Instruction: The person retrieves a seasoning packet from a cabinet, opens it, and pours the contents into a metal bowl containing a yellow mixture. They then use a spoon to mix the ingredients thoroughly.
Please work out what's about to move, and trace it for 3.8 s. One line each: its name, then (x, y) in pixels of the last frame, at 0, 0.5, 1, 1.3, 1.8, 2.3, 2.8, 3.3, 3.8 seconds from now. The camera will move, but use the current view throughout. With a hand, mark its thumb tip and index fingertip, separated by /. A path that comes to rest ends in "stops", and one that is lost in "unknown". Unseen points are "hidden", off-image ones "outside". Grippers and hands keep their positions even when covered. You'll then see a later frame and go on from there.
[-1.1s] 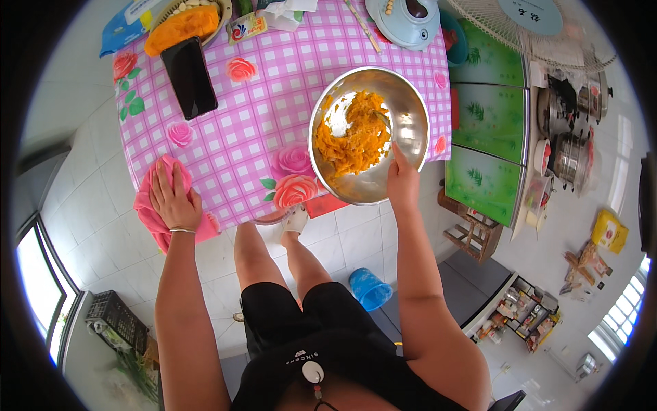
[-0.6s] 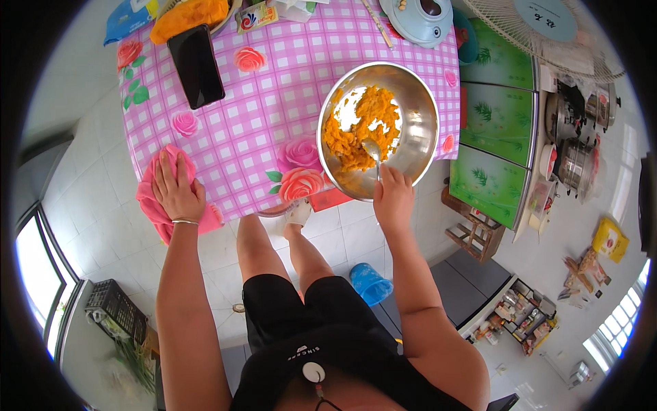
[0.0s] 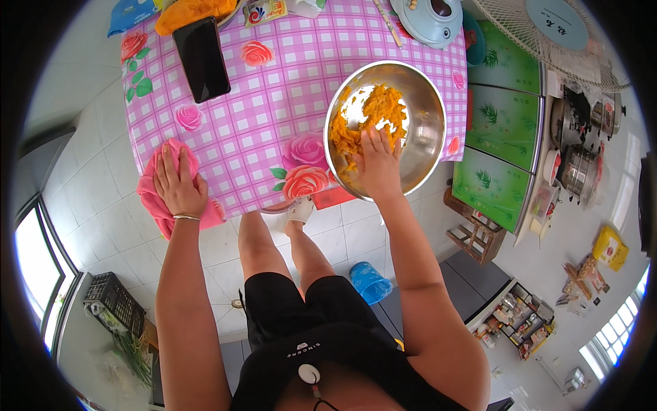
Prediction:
black smartphone: (201, 60) (201, 60) (201, 60) (201, 60) (201, 60) (201, 60) (206, 65) (187, 105) outside
metal spoon: (384, 173) (384, 181) (384, 181) (382, 158) (383, 173) stops
right hand: (359, 154)/(366, 133) (400, 150)/(394, 134) (419, 158)/(428, 139) (377, 171)/(382, 153) (357, 194)/(357, 177) (356, 219)/(354, 202) (357, 244)/(354, 228) (360, 271)/(357, 256) (387, 256)/(385, 249)

